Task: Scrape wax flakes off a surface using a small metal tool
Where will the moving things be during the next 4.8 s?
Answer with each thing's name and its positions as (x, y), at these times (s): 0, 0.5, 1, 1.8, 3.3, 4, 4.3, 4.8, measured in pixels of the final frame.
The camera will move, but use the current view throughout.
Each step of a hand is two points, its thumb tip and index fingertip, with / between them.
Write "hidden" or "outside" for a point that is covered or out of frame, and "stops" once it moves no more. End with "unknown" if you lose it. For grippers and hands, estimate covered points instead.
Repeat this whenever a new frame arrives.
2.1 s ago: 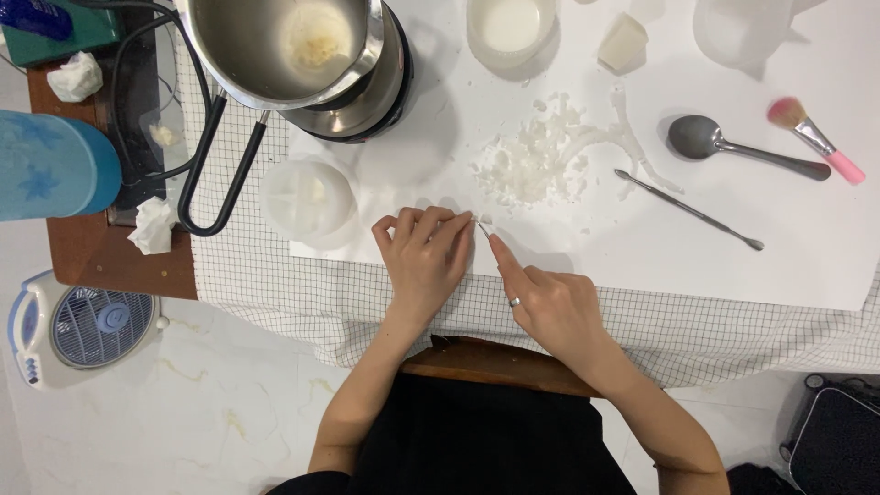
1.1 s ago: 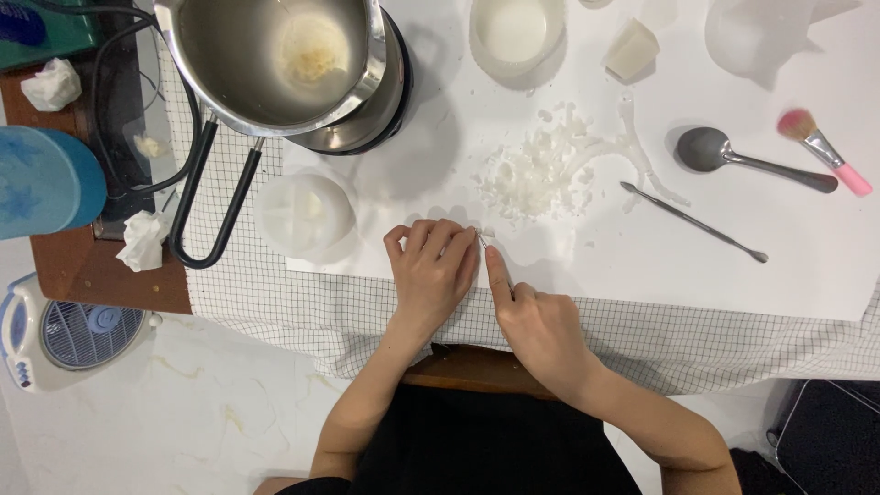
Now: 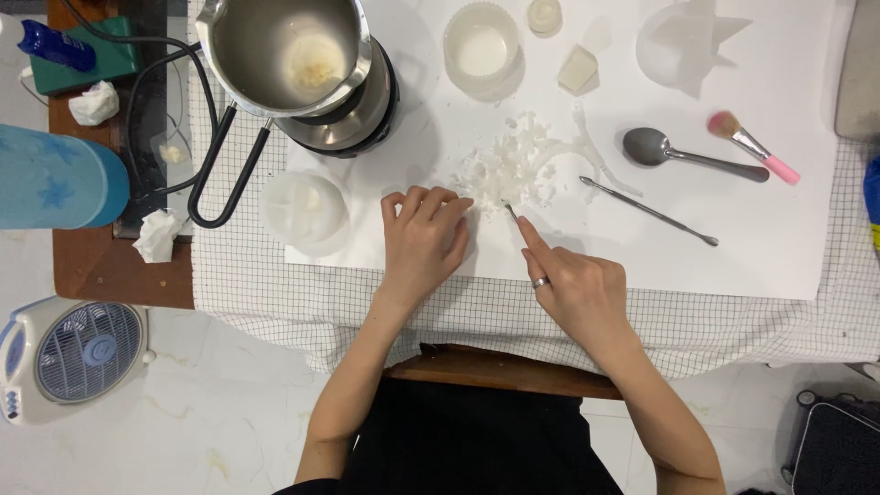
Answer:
small metal scraping tool: (513, 214) (505, 226) (493, 238) (477, 239) stops
small white wax piece: hidden (497, 195) (468, 214) (466, 224) (471, 226) (471, 223) (469, 222) (464, 227)
left hand: (462, 217)/(471, 205) (498, 195)/(502, 188) (459, 219)/(461, 218) (465, 228)/(460, 223) (464, 229)/(467, 225) (465, 227)/(468, 222) (465, 226)/(466, 221) (462, 225)/(458, 228)
right hand: (530, 247)/(521, 226) (528, 256)/(516, 237) (513, 271)/(502, 251) (497, 274)/(486, 250) (510, 281)/(490, 242) (514, 269)/(494, 243) (524, 277)/(494, 244) (510, 270)/(488, 239)

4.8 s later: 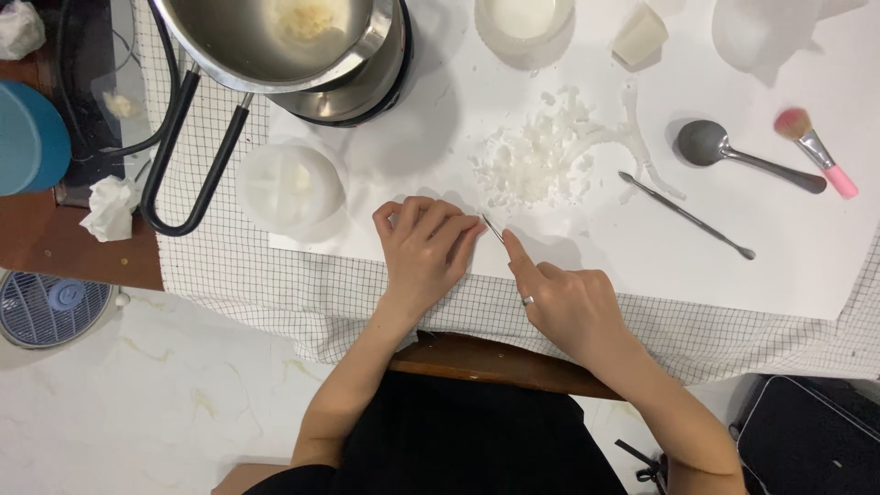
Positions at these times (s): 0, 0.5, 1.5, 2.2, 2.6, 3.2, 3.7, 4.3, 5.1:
right hand: (527, 273)/(506, 235) (537, 293)/(511, 245) (536, 288)/(507, 241) (540, 286)/(503, 240) (532, 286)/(503, 241) (515, 275)/(494, 242) (514, 275)/(498, 242) (521, 280)/(504, 246) (523, 281)/(503, 247)

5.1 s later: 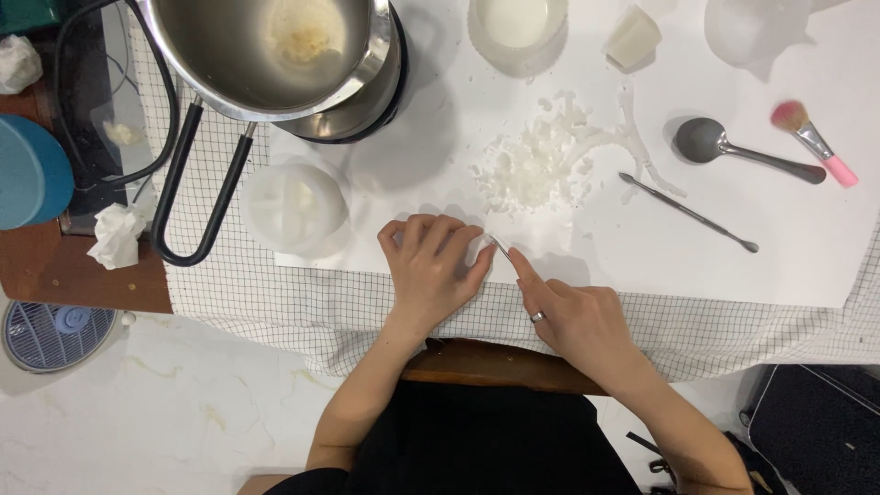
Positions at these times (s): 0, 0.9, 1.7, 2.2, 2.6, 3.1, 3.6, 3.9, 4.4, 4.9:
right hand: (530, 287)/(509, 255) (543, 293)/(512, 252) (546, 286)/(515, 246) (545, 291)/(512, 252) (544, 292)/(512, 248) (543, 287)/(511, 250) (552, 296)/(517, 254) (551, 294)/(516, 253) (548, 289)/(513, 250) (545, 277)/(506, 238)

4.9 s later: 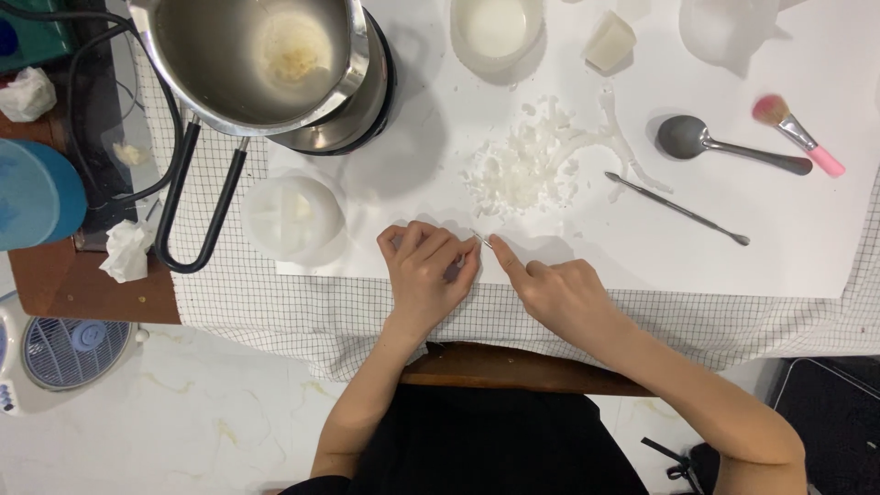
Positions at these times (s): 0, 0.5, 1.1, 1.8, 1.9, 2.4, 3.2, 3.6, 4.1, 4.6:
small metal scraping tool: (485, 243) (488, 254) (488, 250) (486, 249) (487, 251) (485, 250) (532, 234) (527, 259) (543, 260) (536, 269)
left hand: (477, 245)/(472, 250) (475, 246)/(471, 247) (475, 247)/(470, 249) (476, 244)/(471, 250) (477, 243)/(471, 250) (476, 249)/(473, 251) (504, 250)/(503, 224) (526, 246)/(526, 243) (516, 206)/(514, 205) (512, 211)/(515, 172)
right hand: (537, 276)/(497, 240) (534, 293)/(503, 259) (534, 286)/(503, 252) (542, 288)/(501, 249) (542, 284)/(501, 248) (528, 280)/(494, 250) (579, 269)/(545, 238) (570, 279)/(539, 259) (575, 286)/(558, 267) (564, 285)/(548, 270)

